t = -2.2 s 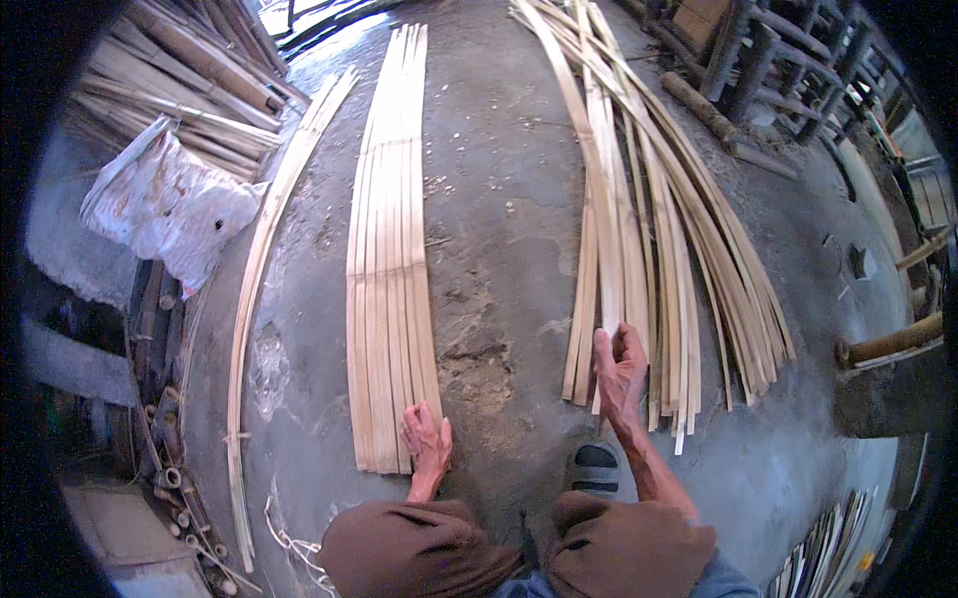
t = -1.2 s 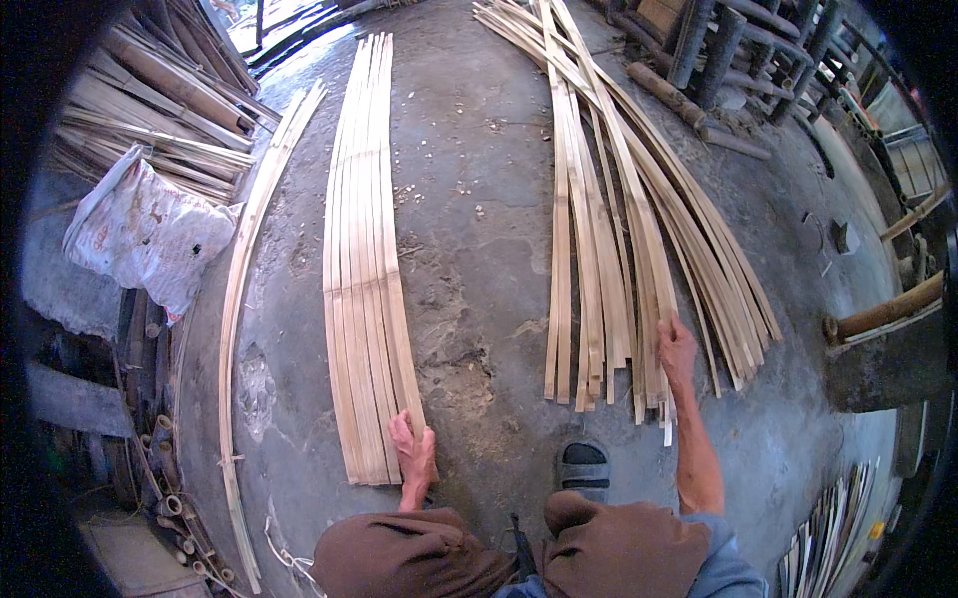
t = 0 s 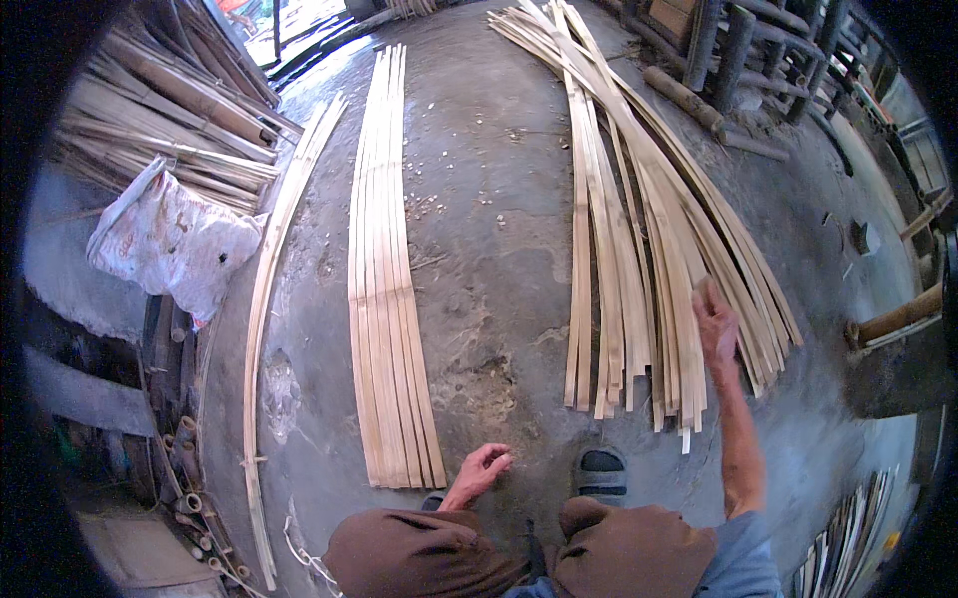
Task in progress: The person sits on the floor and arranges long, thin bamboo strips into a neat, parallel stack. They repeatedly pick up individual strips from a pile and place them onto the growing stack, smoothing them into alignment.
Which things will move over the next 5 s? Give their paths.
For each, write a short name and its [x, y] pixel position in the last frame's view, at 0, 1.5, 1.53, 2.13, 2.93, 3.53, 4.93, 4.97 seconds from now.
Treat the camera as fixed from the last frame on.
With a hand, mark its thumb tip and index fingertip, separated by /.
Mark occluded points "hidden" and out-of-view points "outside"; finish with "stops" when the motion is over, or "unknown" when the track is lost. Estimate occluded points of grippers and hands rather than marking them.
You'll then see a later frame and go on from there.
long thin bamboo strip: [407, 286] [413, 291] [410, 294] [460, 262] [574, 183] [573, 206] hidden hidden
long thin bamboo strip: [398, 289] [398, 289] [398, 289] [398, 289] [400, 291] [411, 287] [707, 213] [704, 215]
left hand: [507, 457]/[508, 450] [454, 453]/[432, 438] [453, 452]/[431, 438] [469, 440]/[452, 428] [437, 450]/[421, 433] [460, 445]/[448, 433] [446, 450]/[438, 436] [438, 450]/[428, 435]
right hand: [699, 296]/[706, 281] [558, 389]/[551, 378] [542, 396]/[535, 384] [492, 389]/[500, 372] [577, 315]/[595, 287] [549, 333]/[565, 305] [750, 297]/[754, 289] [747, 299]/[752, 292]

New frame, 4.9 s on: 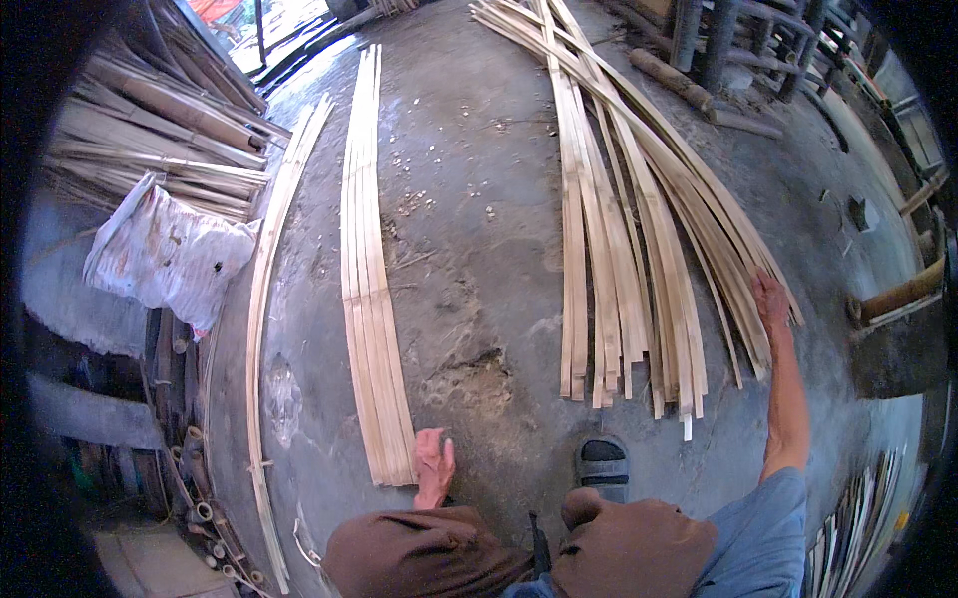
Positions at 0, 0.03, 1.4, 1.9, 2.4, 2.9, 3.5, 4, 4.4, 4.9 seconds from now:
long thin bamboo strip: [383, 290] [383, 290] [427, 274] [532, 191] [647, 177] [662, 213] hidden hidden hidden hidden
long thin bamboo strip: [374, 293] [374, 293] [374, 293] [374, 293] [374, 293] [374, 294] [413, 259] [605, 181] [704, 199] [720, 200]
left hand: [448, 443]/[440, 429] [441, 443]/[431, 428] [489, 437]/[478, 426] [420, 443]/[400, 429] [413, 446]/[393, 426] [410, 442]/[390, 423] [478, 418]/[472, 413] [527, 445]/[524, 428] [492, 454]/[491, 444] [447, 460]/[445, 451]
right hand: [753, 280]/[758, 272] [750, 281]/[756, 274] [484, 400]/[479, 404] [582, 354]/[589, 346] [664, 302]/[678, 283] [670, 298]/[682, 283] [462, 390]/[460, 376] [641, 296]/[653, 281] [740, 279]/[750, 264] [758, 266]/[765, 254]

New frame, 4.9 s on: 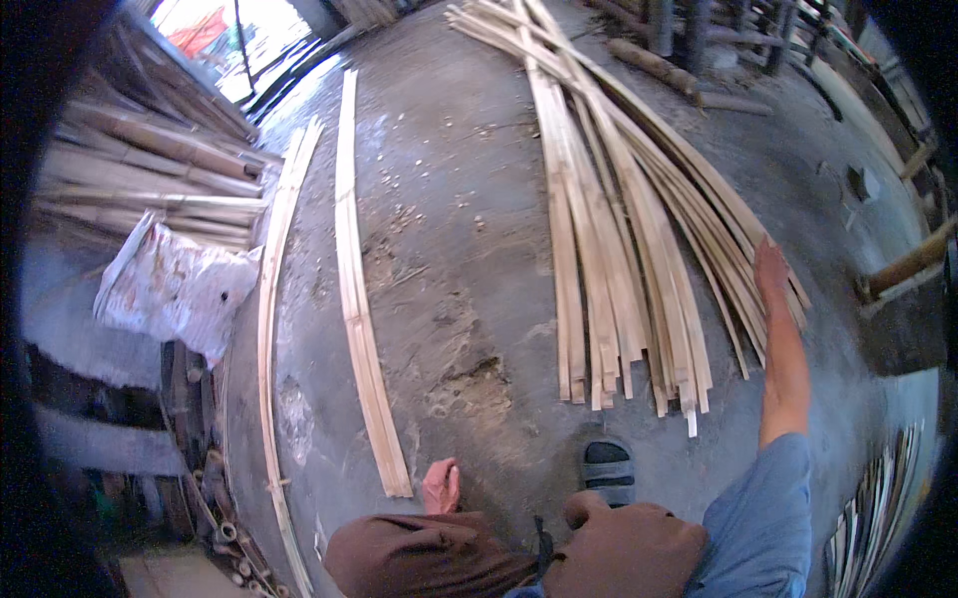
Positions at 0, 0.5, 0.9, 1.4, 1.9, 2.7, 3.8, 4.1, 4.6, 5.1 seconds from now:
long thin bamboo strip: [365, 312] [365, 312] [372, 312] [380, 302] [505, 179] [572, 178] hidden hidden hidden hidden
long thin bamboo strip: [356, 315] [356, 315] [361, 313] [368, 308] [393, 299] [398, 296] [446, 272] [505, 160] [674, 170] [706, 193]
long thin bamboo strip: [347, 318] [347, 318] [353, 316] [357, 312] [381, 304] [387, 301] [411, 296] stops
left hand: [455, 467]/[453, 459] [401, 450]/[378, 447] [410, 449]/[399, 447] [425, 447]/[424, 445] [458, 438]/[457, 431] [455, 439]/[453, 431] [504, 434]/[504, 429] [498, 439]/[499, 440] stops
right hand: [759, 251]/[766, 239] [614, 326]/[609, 317] [438, 449]/[441, 451] [440, 440]/[446, 441] [534, 355]/[550, 318] [579, 311]/[599, 287] [516, 391]/[516, 390] [598, 335]/[606, 314] [720, 267]/[729, 252] [750, 274]/[757, 260]

